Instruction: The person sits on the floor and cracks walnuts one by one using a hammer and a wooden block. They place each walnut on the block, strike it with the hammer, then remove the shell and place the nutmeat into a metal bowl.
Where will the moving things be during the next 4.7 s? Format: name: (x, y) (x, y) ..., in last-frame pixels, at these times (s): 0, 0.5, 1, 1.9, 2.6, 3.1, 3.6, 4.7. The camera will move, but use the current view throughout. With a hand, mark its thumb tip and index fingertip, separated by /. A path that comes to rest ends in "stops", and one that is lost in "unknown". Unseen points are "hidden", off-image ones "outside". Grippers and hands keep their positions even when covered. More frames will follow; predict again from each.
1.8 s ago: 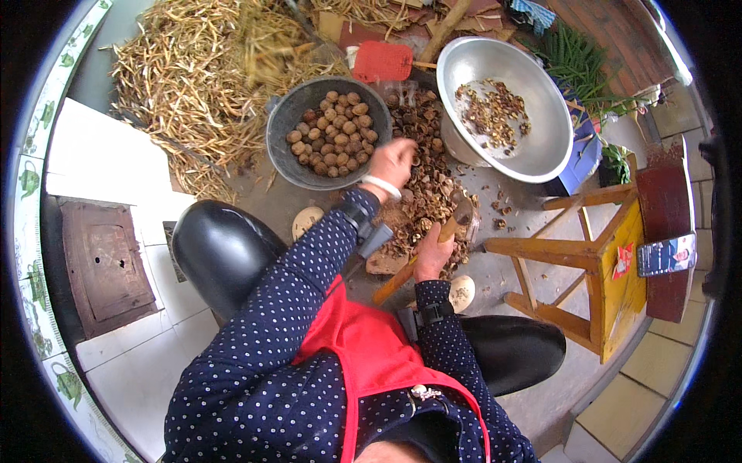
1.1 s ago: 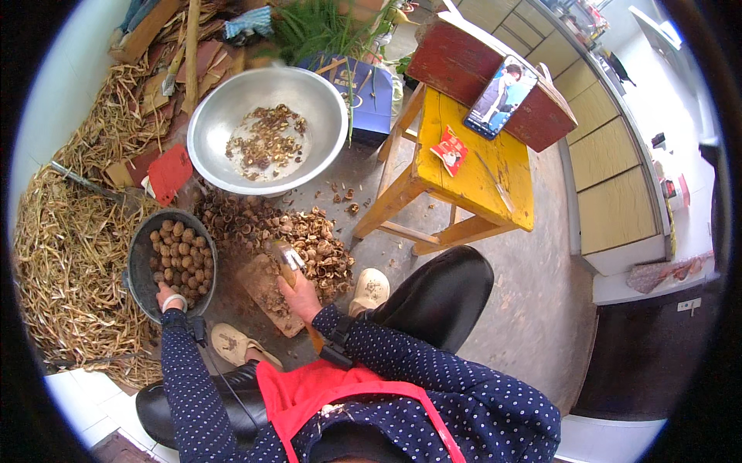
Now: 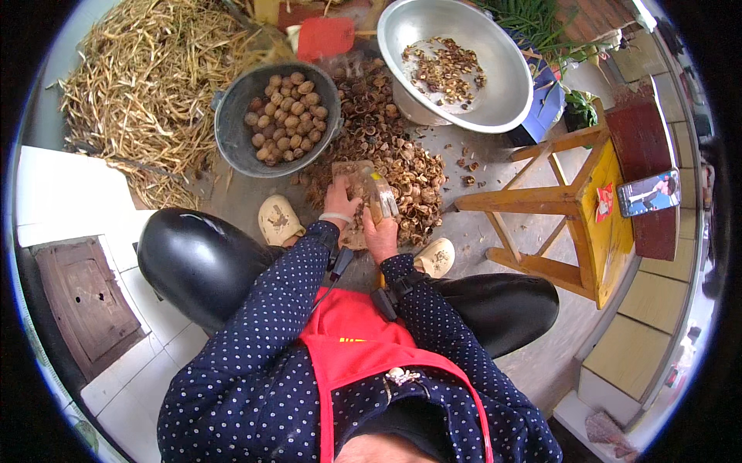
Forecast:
left hand: (357, 200)/(345, 183) (355, 199)/(348, 180) (358, 201)/(348, 181) (351, 200)/(347, 185) (388, 191)/(384, 178) (291, 126)/(283, 121) (290, 141)/(282, 133) (350, 187)/(341, 178)
right hand: (363, 213)/(370, 213) (369, 209)/(376, 209) (363, 217)/(372, 218) (375, 206)/(380, 208) (384, 201)/(386, 200) (385, 197)/(387, 196) (387, 197)/(390, 198) (366, 209)/(373, 212)

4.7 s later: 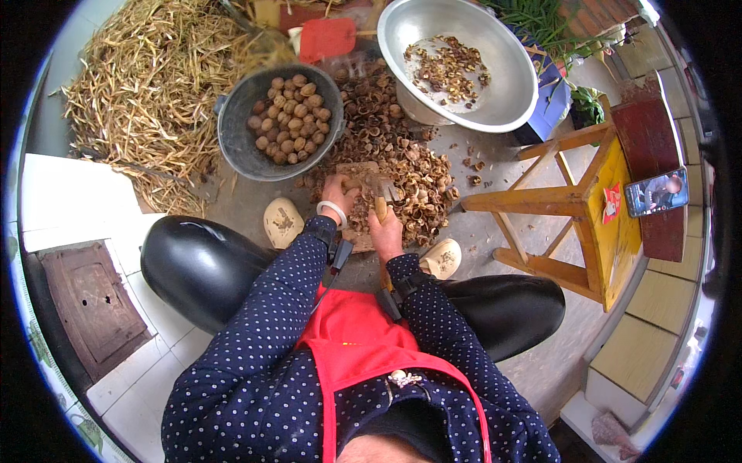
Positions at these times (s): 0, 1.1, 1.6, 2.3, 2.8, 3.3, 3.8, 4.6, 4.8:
claw hammer with wooden handle: (383, 222) (380, 221) (376, 222) (389, 221) (393, 217) (403, 217) (399, 216) (390, 219) (389, 217)
left hand: (355, 189)/(346, 180) (355, 192)/(350, 178) (357, 195)/(345, 177) (356, 197)/(351, 181) (379, 198)/(377, 179) (361, 157)/(357, 158) (364, 161)/(353, 167) (357, 166)/(353, 162) (359, 169)/(355, 163)
right hand: (371, 211)/(378, 213) (367, 209)/(376, 209) (361, 213)/(371, 208) (377, 208)/(383, 209) (384, 203)/(389, 201) (396, 196)/(398, 197) (391, 195)/(391, 202) (384, 197)/(389, 199) (384, 195)/(389, 197)

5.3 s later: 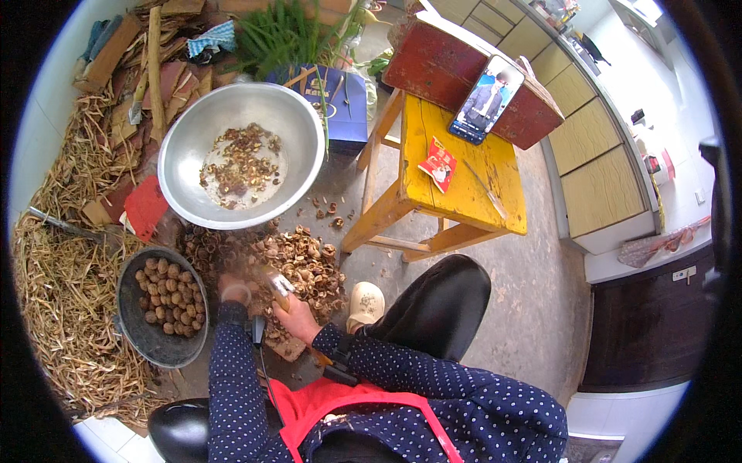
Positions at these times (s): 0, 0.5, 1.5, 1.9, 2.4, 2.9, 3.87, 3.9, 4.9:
left hand: (244, 283)/(238, 279) (232, 276)/(232, 272) (228, 287)/(227, 278) (228, 288)/(226, 279) (216, 276)/(216, 271) (208, 240)/(211, 237) (266, 303)/(256, 301) (265, 304)/(254, 302) (266, 314)/(251, 310)
right hand: (274, 303)/(280, 299) (276, 299)/(281, 294) (279, 297)/(285, 294) (280, 297)/(286, 295) (274, 299)/(280, 292) (282, 299)/(286, 294) (284, 299)/(289, 295) (283, 301)/(288, 297) (276, 327)/(282, 320)

